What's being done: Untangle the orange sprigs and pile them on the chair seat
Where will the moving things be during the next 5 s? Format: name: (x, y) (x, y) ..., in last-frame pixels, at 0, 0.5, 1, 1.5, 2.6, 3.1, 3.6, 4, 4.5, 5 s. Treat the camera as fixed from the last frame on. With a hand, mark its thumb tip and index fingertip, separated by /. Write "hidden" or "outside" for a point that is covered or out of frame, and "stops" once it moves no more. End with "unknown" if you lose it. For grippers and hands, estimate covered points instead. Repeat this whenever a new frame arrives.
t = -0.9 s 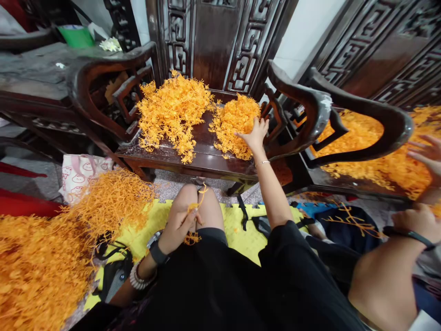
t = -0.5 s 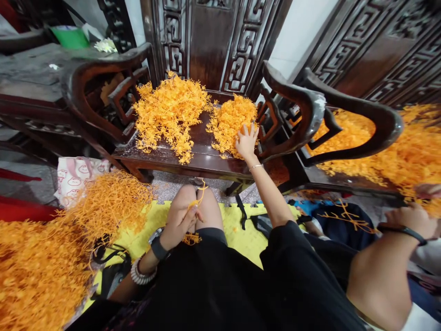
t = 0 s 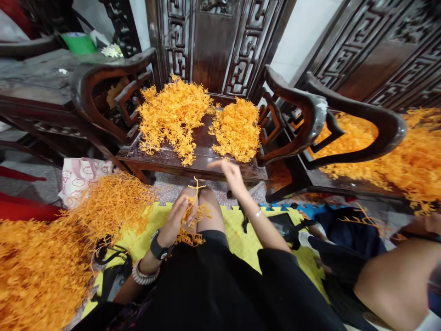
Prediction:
orange branching sprig: (192, 215) (183, 223) (225, 224) (219, 214) (206, 197) (198, 217) (144, 211) (186, 208) (175, 230) (179, 225)
left hand: (188, 199)/(191, 214) (138, 198)/(146, 196) (222, 155)/(225, 153) (231, 169)/(234, 168) (206, 200)/(209, 200) (199, 218)/(197, 223) (136, 211)/(136, 217) (153, 199)/(154, 214) (166, 197)/(164, 212) (169, 197)/(175, 212)
right hand: (220, 162)/(209, 167) (191, 224)/(193, 236) (240, 205)/(231, 208) unknown

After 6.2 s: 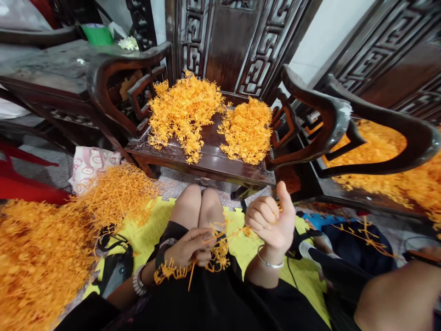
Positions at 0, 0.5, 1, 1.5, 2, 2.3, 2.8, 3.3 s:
orange branching sprig: (203, 253) (200, 247) (184, 230) (187, 209) (203, 217) (205, 244) (204, 248) (178, 236)
left hand: (212, 234)/(202, 244) (203, 227)/(195, 241) (176, 205)/(171, 220) (179, 184)/(177, 201) (202, 203)/(200, 217) (212, 221)/(207, 235) (206, 236)/(197, 249) (169, 205)/(164, 222)
right hand: (279, 180)/(279, 215) (362, 230)/(323, 256) (290, 168)/(286, 176) (252, 122)/(261, 114) (207, 206)/(197, 202) (249, 174)/(252, 202) (357, 186)/(310, 219) outside/(387, 195)

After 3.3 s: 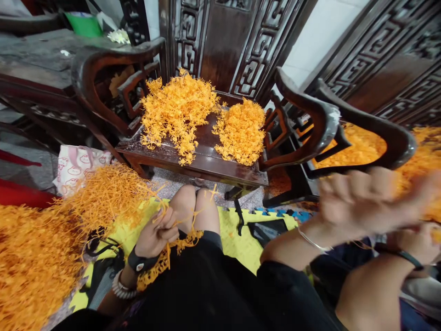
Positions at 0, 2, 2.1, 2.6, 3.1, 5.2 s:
orange branching sprig: (172, 241) hidden hidden hidden (160, 195) (214, 203)

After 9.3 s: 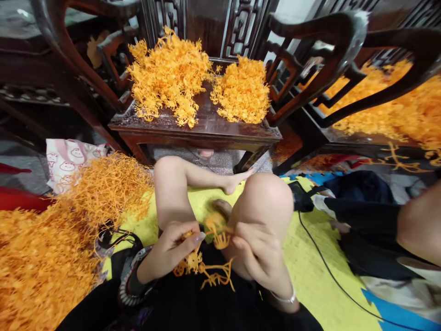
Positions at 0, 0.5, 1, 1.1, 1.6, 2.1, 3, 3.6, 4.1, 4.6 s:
orange branching sprig: (205, 250) (216, 215) (208, 185) (229, 189) (223, 174) (209, 169) (210, 161) (211, 156) (222, 150) (206, 166)
left hand: (201, 235)/(190, 253) (209, 204)/(199, 221) (204, 170)/(195, 194) (224, 173)/(219, 194) (223, 156)/(220, 175) (205, 151)/(204, 167) unknown
right hand: (235, 245)/(242, 261) (218, 214)/(227, 228) (343, 138)/(327, 165) (300, 141)/(296, 160) (261, 97)/(260, 109) (256, 94)/(257, 86) (219, 168)/(219, 167) (252, 87)/(252, 83) (234, 133)/(240, 149) (328, 87)/(322, 110)

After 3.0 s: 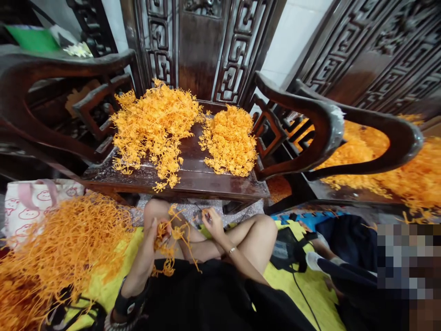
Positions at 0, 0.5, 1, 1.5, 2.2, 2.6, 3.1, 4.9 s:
orange branching sprig: (182, 241) (182, 237) (193, 237) (175, 250) (194, 226) (197, 243) (179, 254) (180, 250)
right hand: (202, 215)/(202, 213) (232, 155)/(233, 148) (206, 225)/(215, 236) (304, 213)/(300, 223) (198, 224)/(207, 232) (232, 216)/(224, 231) (259, 210)/(247, 204) (258, 163)/(250, 165)

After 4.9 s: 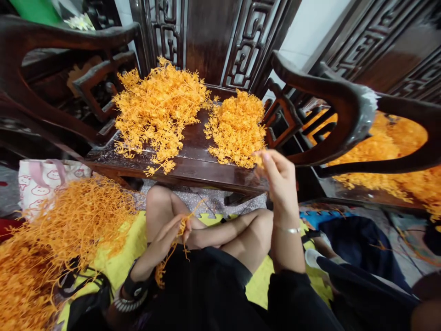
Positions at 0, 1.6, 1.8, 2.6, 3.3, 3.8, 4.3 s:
orange branching sprig: (178, 234) (222, 246) (200, 243) (184, 225) (191, 235) (168, 236) (181, 227)
left hand: (184, 220)/(189, 228) (212, 232)/(219, 241) (194, 223)/(198, 232) (191, 212)/(199, 206) (200, 223)/(208, 227) (164, 208)/(169, 215) (176, 205)/(185, 213)
right hand: (267, 152)/(258, 154) (244, 207)/(239, 216) (302, 214)/(284, 219) (193, 215)/(191, 210) (210, 210)/(212, 221) (309, 201)/(297, 224) (214, 218)/(205, 220)

